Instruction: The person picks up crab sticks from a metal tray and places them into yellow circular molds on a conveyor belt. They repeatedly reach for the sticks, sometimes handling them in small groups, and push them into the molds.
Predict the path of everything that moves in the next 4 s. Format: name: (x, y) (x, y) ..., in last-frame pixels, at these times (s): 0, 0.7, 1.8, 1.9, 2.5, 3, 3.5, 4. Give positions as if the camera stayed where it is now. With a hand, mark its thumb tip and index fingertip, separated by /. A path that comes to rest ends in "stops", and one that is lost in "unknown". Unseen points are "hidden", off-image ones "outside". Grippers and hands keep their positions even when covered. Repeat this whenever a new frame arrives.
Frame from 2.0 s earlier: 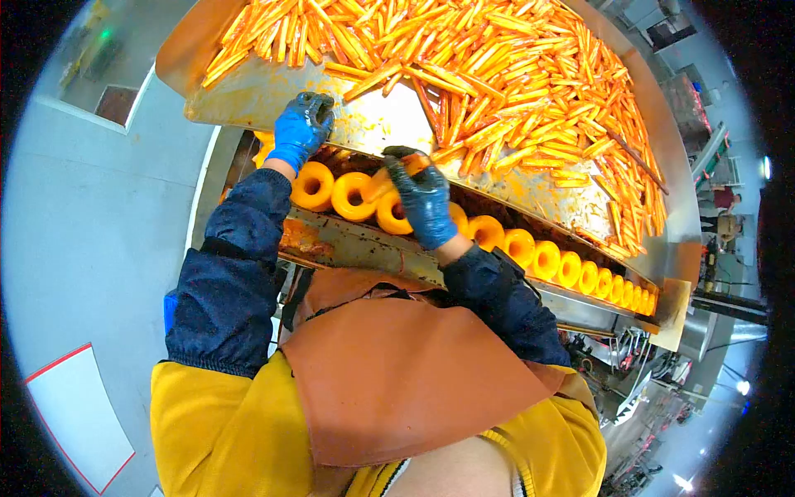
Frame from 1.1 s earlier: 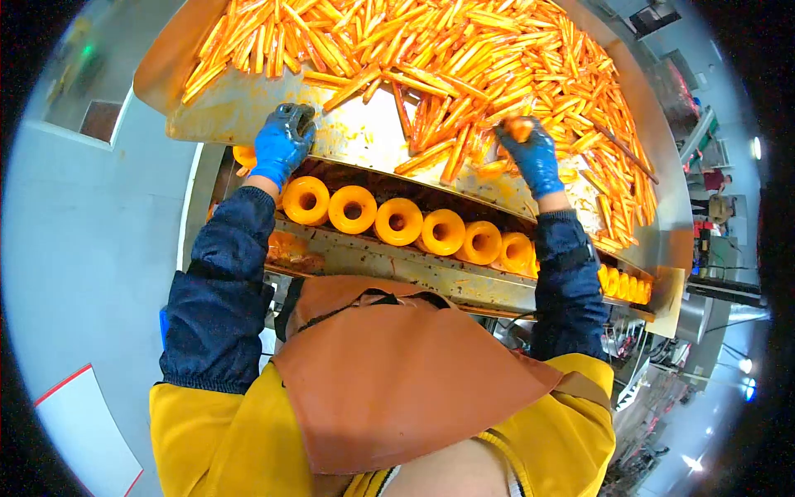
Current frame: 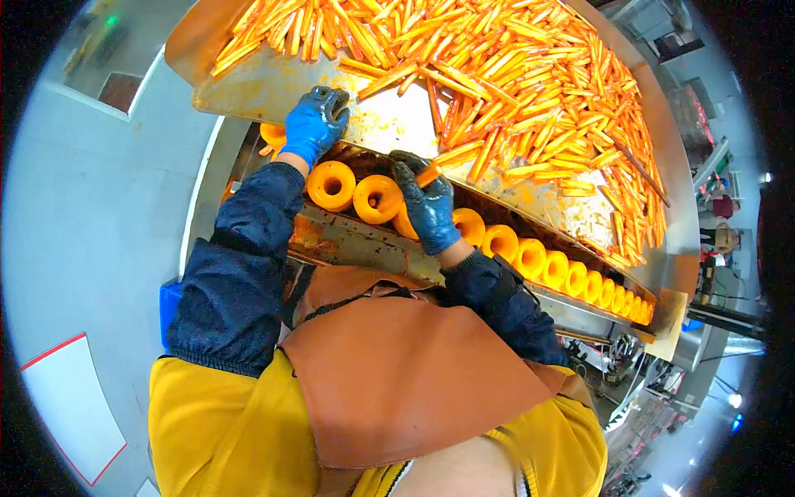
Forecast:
small bunch of orange crab sticks: (470, 153) (460, 141) (490, 128) (508, 144) (402, 192) hidden hidden hidden
small bunch of orange crab sticks: hidden hidden hidden hidden hidden hidden (457, 107) (424, 124)
left hand: (345, 111)/(343, 97) (344, 111)/(344, 97) (345, 111)/(344, 95) (344, 111)/(341, 97) (346, 111)/(345, 96) (399, 109)/(394, 94) (469, 145)/(468, 122) (433, 130)/(434, 108)
right hand: (396, 170)/(397, 159) (472, 159)/(461, 146) (487, 134)/(494, 121) (509, 137)/(520, 130) (392, 195)/(399, 173) (579, 193)/(574, 180) (571, 169)/(568, 163) (558, 187)/(564, 182)

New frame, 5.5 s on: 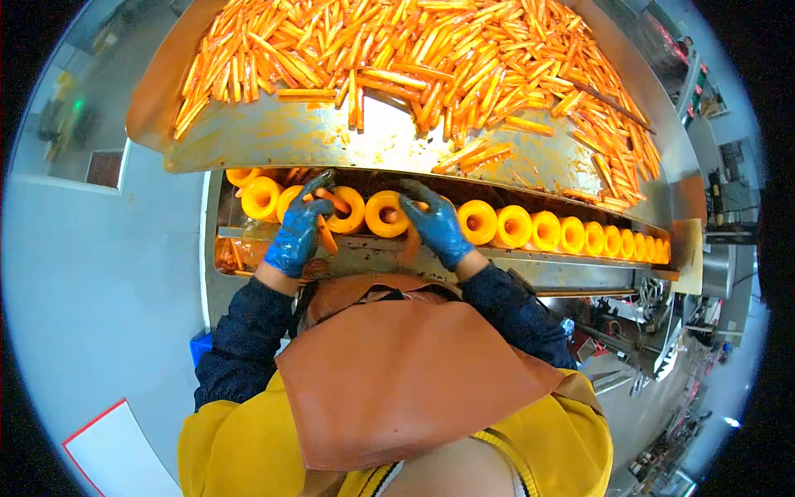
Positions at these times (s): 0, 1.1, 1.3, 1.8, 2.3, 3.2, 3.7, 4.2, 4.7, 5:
small bunch of orange crab sticks: (325, 211) (270, 185) hidden hidden hidden hidden hidden hidden hidden hidden
bunch of orange crab sticks: (473, 158) (473, 158) (473, 158) (471, 145) (484, 97) (520, 138) (462, 174) (467, 202) (480, 199) (425, 189)
small bunch of orange crab sticks: hidden hidden hidden hidden hidden (369, 97) (324, 95) (385, 184) (394, 185) (337, 213)
left hand: (325, 208)/(329, 192) (289, 170)/(287, 157) (327, 193)/(318, 170) (427, 106)/(401, 72) (471, 103)/(450, 71) (378, 105)/(367, 81) (344, 104)/(342, 95) (392, 224)/(401, 214) (415, 223)/(425, 213) (343, 215)/(356, 201)
right hand: (403, 202)/(407, 183) (451, 193)/(449, 185) (490, 173)/(484, 158) (475, 158)/(470, 141) (476, 81)/(503, 74) (505, 133)/(502, 129) (444, 188)/(446, 179) (453, 216)/(456, 209) (464, 197)/(461, 191) (415, 191)/(411, 175)

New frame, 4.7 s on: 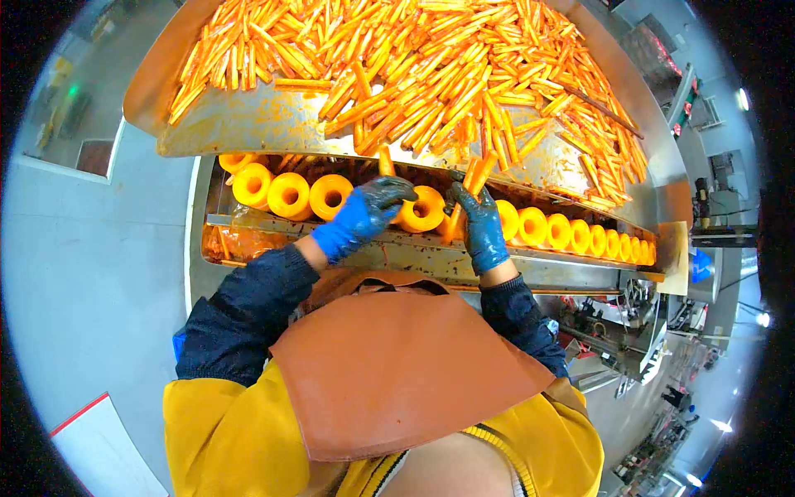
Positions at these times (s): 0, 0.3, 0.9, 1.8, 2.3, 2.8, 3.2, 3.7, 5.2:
bunch of orange crab sticks: (470, 189) (416, 177) (430, 195) hidden hidden hidden hidden hidden hidden
small bunch of orange crab sticks: (386, 171) (329, 196) hidden hidden hidden hidden hidden hidden hidden
bunch of orange crab sticks: hidden hidden hidden hidden hidden (366, 110) (343, 130) (314, 173) (338, 187)
small bunch of orange crab sticks: hidden hidden (495, 130) (495, 130) (495, 130) (503, 143) (505, 145) (495, 133) (449, 203)
left hand: (405, 210)/(415, 200) (336, 198)/(348, 186) (423, 208)/(426, 187) (326, 157)/(324, 140) (344, 132)/(342, 123) (384, 116)/(375, 108) (359, 104)/(357, 106) (322, 153)/(325, 152) (351, 175)/(353, 173)
right hand: (454, 187)/(451, 181) (406, 179)/(403, 163) (415, 207)/(417, 197) (375, 214)/(374, 194) (490, 132)/(501, 125) (497, 135)/(507, 135) (490, 141)/(506, 129) (494, 146)/(502, 138) (436, 203)/(443, 189)

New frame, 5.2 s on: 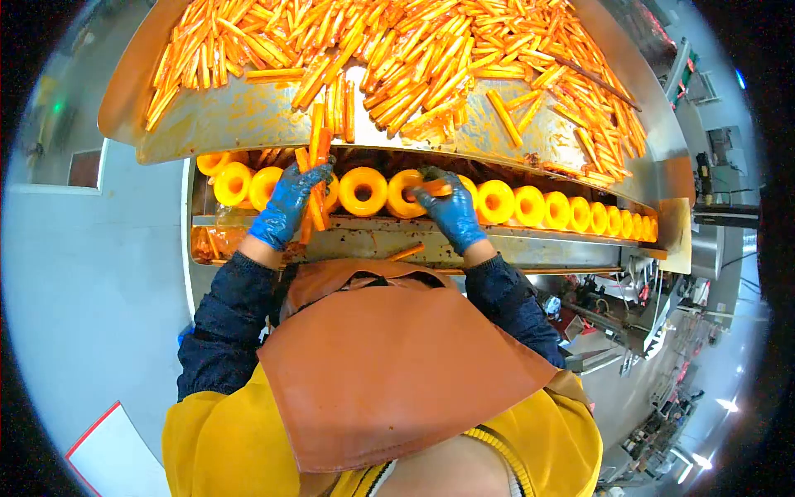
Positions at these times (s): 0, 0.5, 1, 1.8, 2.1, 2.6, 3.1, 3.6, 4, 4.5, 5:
bunch of orange crab sticks: (313, 180) (349, 196) (362, 154) hidden hidden hidden hidden hidden hidden hidden hidden
small bunch of orange crab sticks: (431, 189) (436, 170) (460, 193) hidden hidden hidden hidden hidden hidden hidden hidden
orange crab stick: (406, 252) (406, 252) (406, 252) (406, 252) (389, 251) (406, 175) hidden hidden hidden hidden hidden
thin orange crab stick: hidden hidden hidden (348, 252) (346, 251) (347, 252) (349, 186) hidden hidden hidden hidden
bunch of orange crab sticks: hidden hidden hidden hidden hidden hidden hidden hidden (409, 101) (341, 93) (318, 149)
bunch of orange crab sticks: hidden hidden hidden hidden hidden hidden hidden (445, 109) (462, 109) (485, 114) (456, 191)
left hand: (325, 166)/(329, 163) (361, 210)/(361, 200) (390, 152)/(392, 143) (382, 187)/(385, 164) (348, 260)/(358, 249) (335, 258)/(341, 243) (342, 195)/(345, 176) (366, 102)/(347, 77) (413, 119)/(403, 98) (357, 101)/(354, 103) (333, 150)/(333, 138)
right hand: (421, 188)/(427, 172) (435, 161)/(425, 162) (447, 191)/(450, 184) (419, 243)/(420, 235) (400, 254)/(397, 246) (404, 196)/(410, 179) (481, 147)/(484, 135) (442, 105)/(460, 98) (458, 100)/(472, 103) (475, 101)/(475, 107) (454, 191)/(457, 190)

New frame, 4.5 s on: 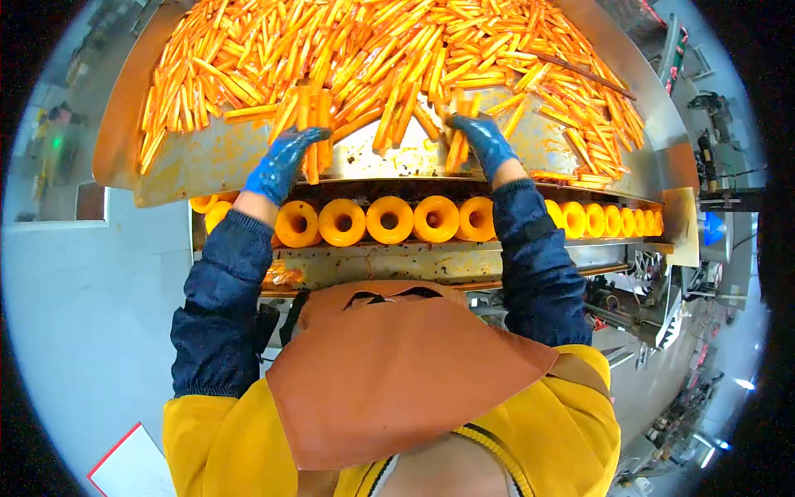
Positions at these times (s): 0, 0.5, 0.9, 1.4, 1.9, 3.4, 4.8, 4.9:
bunch of orange crab sticks: (311, 130) (292, 192) (292, 214) (273, 220) (294, 224) (234, 215) hidden hidden
bunch of orange crab sticks: (461, 130) (438, 213) (417, 215) (416, 206) hidden hidden hidden hidden
bunch of orange crab sticks: hidden hidden hidden (395, 120) (395, 120) (395, 120) (416, 126) (427, 126)
left hand: (325, 138)/(326, 137) (304, 193)/(306, 179) (304, 216)/(308, 207) (287, 222)/(289, 212) (306, 232)/(308, 218) (261, 216)/(264, 209) (358, 117)/(354, 97) (360, 111)/(361, 108)
right hand: (449, 120)/(451, 123) (436, 214)/(440, 212) (406, 211)/(404, 204) (394, 203)/(398, 184) (330, 226)/(337, 195) (346, 228)/(345, 206) (411, 141)/(423, 127) (424, 138)/(435, 123)

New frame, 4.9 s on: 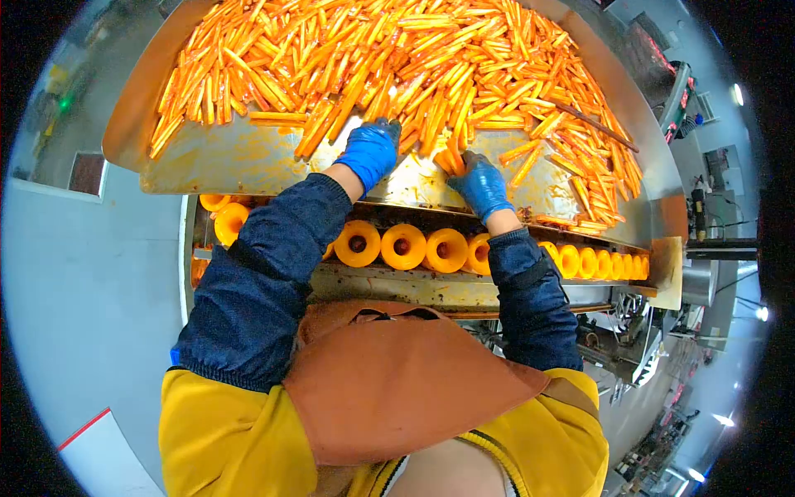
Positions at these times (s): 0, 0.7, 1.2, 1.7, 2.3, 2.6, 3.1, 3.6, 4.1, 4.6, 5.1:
bunch of orange crab sticks: (452, 163) (386, 205) (330, 215) (325, 228) (382, 239) (346, 231) (316, 222) hidden hidden hidden hidden
pair of orange crab sticks: (376, 118) (295, 146) (232, 221) (223, 251) (252, 237) (263, 235) (263, 237) hidden hidden hidden hidden
bunch of orange crab sticks: hidden hidden hidden hidden hidden hidden hidden hidden (376, 127) (452, 157) (359, 219)
small bunch of orange crab sticks: hidden hidden hidden hidden hidden hidden hidden hidden (335, 92) (353, 139) (279, 137)
left hand: (391, 137)/(390, 133) (306, 145)/(311, 140) (246, 231)/(246, 218) (236, 269)/(232, 255) (262, 264)/(261, 249) (272, 265)/(269, 251) (269, 246)/(265, 234) (270, 201)/(268, 184) (366, 126)/(350, 94) (354, 158)/(342, 131) (294, 137)/(290, 136)
right hand: (447, 173)/(458, 160) (371, 214)/(370, 199) (317, 229)/(312, 221) (317, 231)/(315, 222) (369, 231)/(364, 224) (327, 236)/(331, 220) (310, 215)/(312, 214) (331, 182)/(332, 170) (373, 129)/(382, 125) (437, 158)/(445, 156) (336, 229)/(342, 228)

